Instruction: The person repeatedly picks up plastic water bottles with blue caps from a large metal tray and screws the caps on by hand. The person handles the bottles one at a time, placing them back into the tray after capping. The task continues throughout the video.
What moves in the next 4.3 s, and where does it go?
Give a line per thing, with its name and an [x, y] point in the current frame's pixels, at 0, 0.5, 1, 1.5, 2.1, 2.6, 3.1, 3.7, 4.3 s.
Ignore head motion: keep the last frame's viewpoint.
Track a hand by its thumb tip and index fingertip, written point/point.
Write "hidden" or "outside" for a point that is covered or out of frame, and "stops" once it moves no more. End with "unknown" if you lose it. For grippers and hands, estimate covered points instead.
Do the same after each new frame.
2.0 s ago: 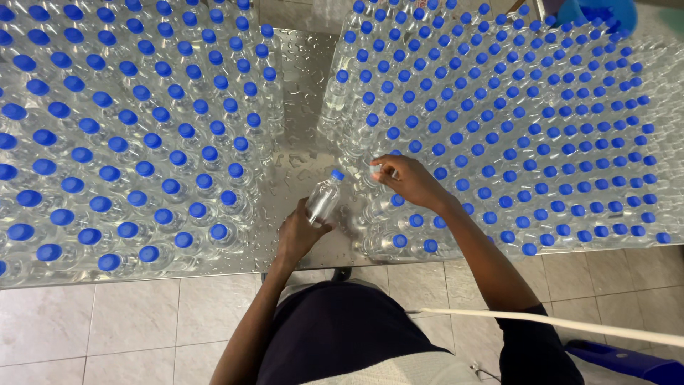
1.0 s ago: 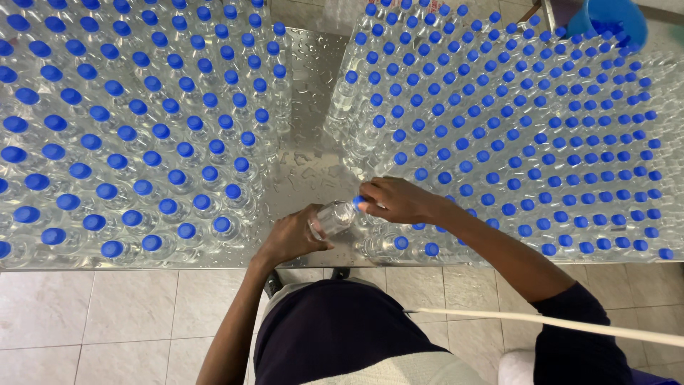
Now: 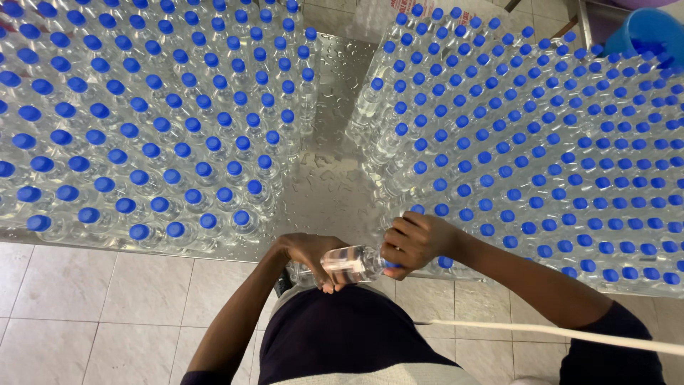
clear water bottle with blue cap: [348, 265] [341, 224] [310, 149] [306, 122] stops
clear water bottle with blue cap: [366, 107] [366, 107] [366, 107] [364, 101] [347, 184] [363, 222] [363, 224] [352, 239] [349, 262]
left hand: [330, 295]/[352, 279] [330, 246]/[331, 210] [324, 241]/[307, 200] [326, 256]/[318, 219] [357, 217]/[322, 167] [359, 245]/[360, 210] [354, 242]/[362, 204] [346, 264]/[359, 227] [335, 293]/[359, 277]
right hand: [385, 275]/[394, 249] [359, 203]/[376, 219] [311, 131]/[321, 123] [369, 91]/[373, 74] [353, 181]/[355, 169] [386, 217]/[388, 203] [389, 218]/[392, 195] [383, 241]/[384, 219] [381, 269]/[389, 238]

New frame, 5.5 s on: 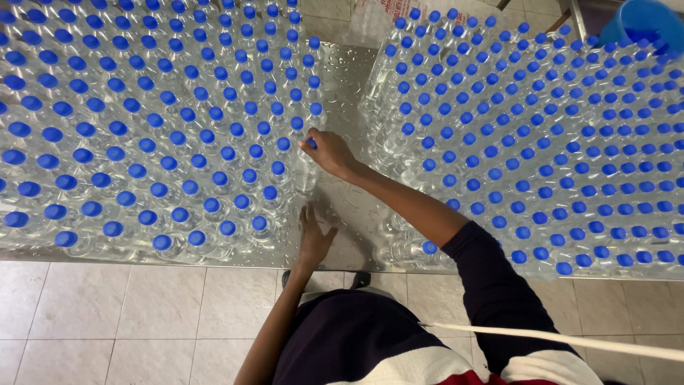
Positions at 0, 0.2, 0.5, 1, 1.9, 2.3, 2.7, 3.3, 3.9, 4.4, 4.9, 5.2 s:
clear water bottle with blue cap: [307, 169] [311, 162] [327, 150] [329, 155] [305, 158] stops
clear water bottle with blue cap: [392, 150] [392, 150] [392, 150] [392, 150] [391, 150] [356, 185] [354, 210] [362, 218] [357, 245] [351, 220] [338, 210] [313, 193]
left hand: [335, 228]/[308, 200] [335, 238]/[315, 210] [337, 190]/[308, 158] [336, 212]/[327, 187] [334, 245]/[326, 219] [370, 218]/[334, 173] [349, 221]/[347, 191] [353, 231]/[358, 197] [354, 275]/[364, 241] [341, 245]/[333, 216] [338, 230]/[321, 203] [332, 220]/[301, 200]
right hand: [300, 144]/[307, 141] [323, 145]/[322, 135] [357, 131]/[358, 116] [319, 155]/[348, 145] [400, 140]/[401, 124] [367, 182]/[369, 165] [379, 209]/[389, 200] [388, 215]/[407, 228] [387, 249]/[392, 227] [366, 194]/[382, 208] [347, 195]/[344, 187] [304, 177]/[313, 171]

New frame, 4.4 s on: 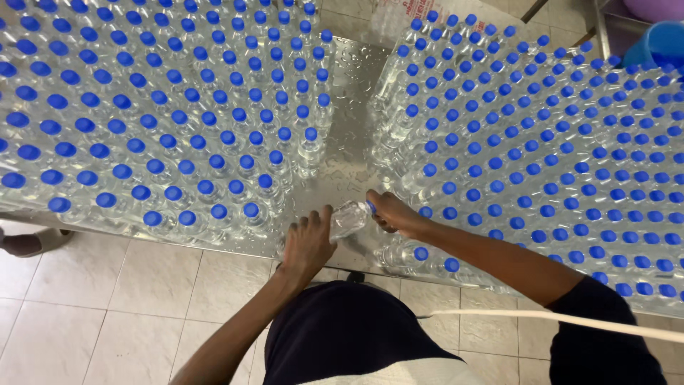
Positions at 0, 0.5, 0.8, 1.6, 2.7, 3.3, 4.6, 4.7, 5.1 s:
clear water bottle with blue cap: [346, 220] [332, 209] [308, 188] [296, 175] stops
clear water bottle with blue cap: [409, 186] [409, 186] [409, 186] [399, 192] [352, 216] [356, 247] [342, 283] [344, 282] [333, 221]
left hand: [332, 244]/[327, 214] [331, 229]/[316, 200] [326, 218]/[298, 194] [367, 229]/[356, 198] [333, 223]/[335, 201] [353, 272]/[354, 237] [330, 311]/[349, 279] [328, 311]/[350, 279] [312, 230]/[311, 212]
right hand: [363, 196]/[377, 211] [343, 194]/[341, 186] [302, 172]/[312, 166] [409, 182]/[412, 170] [373, 203]/[387, 221] [377, 250]/[388, 230] [375, 291]/[384, 260] [372, 280]/[388, 263] [351, 201]/[366, 212]

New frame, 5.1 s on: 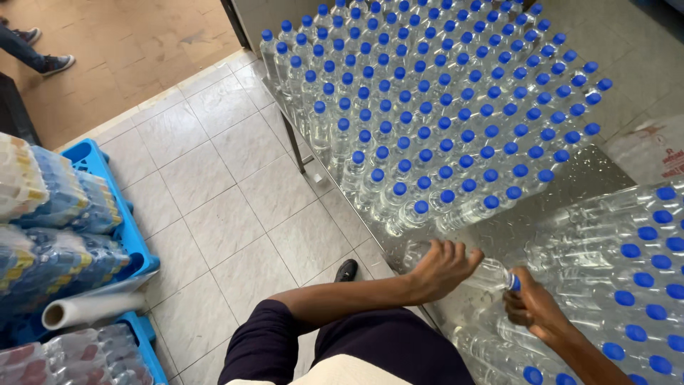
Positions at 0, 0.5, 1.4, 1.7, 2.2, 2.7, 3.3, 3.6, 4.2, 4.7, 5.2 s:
clear water bottle with blue cap: [481, 272] [467, 263] [447, 223] stops
clear water bottle with blue cap: [495, 358] [495, 358] [495, 358] [495, 358] [506, 355] [499, 308] [470, 260] [484, 261] [489, 270] [515, 288] [504, 305]
left hand: [457, 263]/[472, 250] [459, 281]/[467, 246] [440, 298]/[438, 265] [460, 326]/[479, 291] [474, 365]/[503, 331] [492, 337]/[501, 291] [471, 283]/[459, 248] [485, 287]/[477, 247] [485, 294]/[479, 261] [494, 308]/[505, 277] [477, 315]/[498, 298]
right hand: [508, 271]/[517, 291] [487, 261]/[491, 253] [504, 287]/[516, 271] [588, 343]/[591, 333] [511, 369]/[517, 355] [512, 316]/[523, 299] [518, 286]/[520, 273] [525, 285]/[537, 259] [535, 292]/[540, 267] [541, 304]/[550, 286] [524, 323]/[538, 339]

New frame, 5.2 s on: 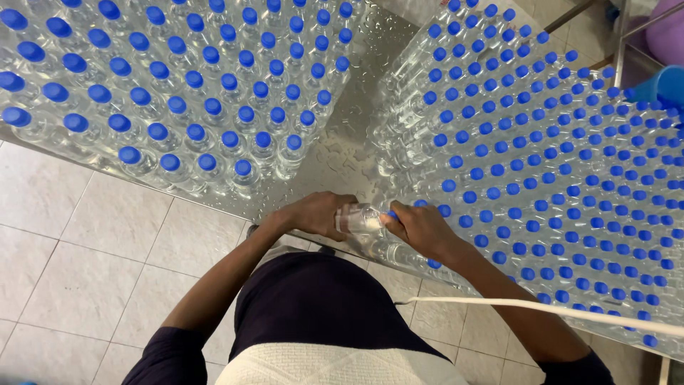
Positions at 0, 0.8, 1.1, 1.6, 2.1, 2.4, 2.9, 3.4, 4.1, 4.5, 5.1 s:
clear water bottle with blue cap: [359, 219] [356, 214] [349, 227] [337, 237] [329, 226] [310, 226] [290, 198] [267, 186] stops
clear water bottle with blue cap: [396, 209] [396, 209] [396, 209] [396, 209] [396, 209] [396, 209] [396, 209] [396, 209] [370, 220] [326, 192] [332, 187]
left hand: [346, 240]/[357, 210] [347, 232]/[355, 196] [339, 254]/[353, 226] [320, 257]/[340, 254] [317, 246]/[325, 213] [312, 245]/[313, 205] [300, 216]/[287, 177] [292, 213]/[291, 202] [372, 248]/[369, 189] [345, 211]/[325, 193] [352, 202]/[334, 188]
right hand: [381, 221]/[399, 223] [384, 203]/[402, 234] [377, 245]/[386, 219] [363, 254]/[373, 220] [347, 207]/[354, 229] [338, 204]/[344, 223] [297, 185]/[303, 180] [296, 188]/[300, 173] [380, 222]/[384, 206] [399, 194]/[406, 168] [407, 214]/[407, 201]

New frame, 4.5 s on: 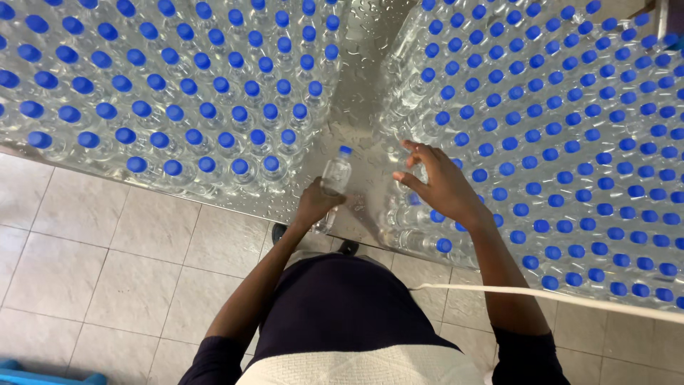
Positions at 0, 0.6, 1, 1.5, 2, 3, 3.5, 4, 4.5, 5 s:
clear water bottle with blue cap: [333, 184] [336, 178] [333, 181] [310, 182] [327, 186] [338, 232] [327, 240] [341, 229] [343, 174] [323, 139]
left hand: [352, 202]/[333, 185] [355, 192]/[339, 179] [347, 209]/[341, 180] [327, 195]/[301, 176] [341, 213]/[328, 184] [312, 265]/[341, 235] [310, 258]/[340, 243] [335, 258]/[347, 228] [340, 204]/[323, 152] [322, 228]/[313, 193]
right hand: [396, 179]/[402, 151] [409, 199]/[409, 185] [377, 166]/[370, 146] [384, 174]/[380, 154] [379, 175]/[370, 154] [366, 241]/[371, 215] [355, 241]/[362, 210] [369, 197]/[389, 212] [351, 152]/[354, 148] [328, 127]/[334, 102]

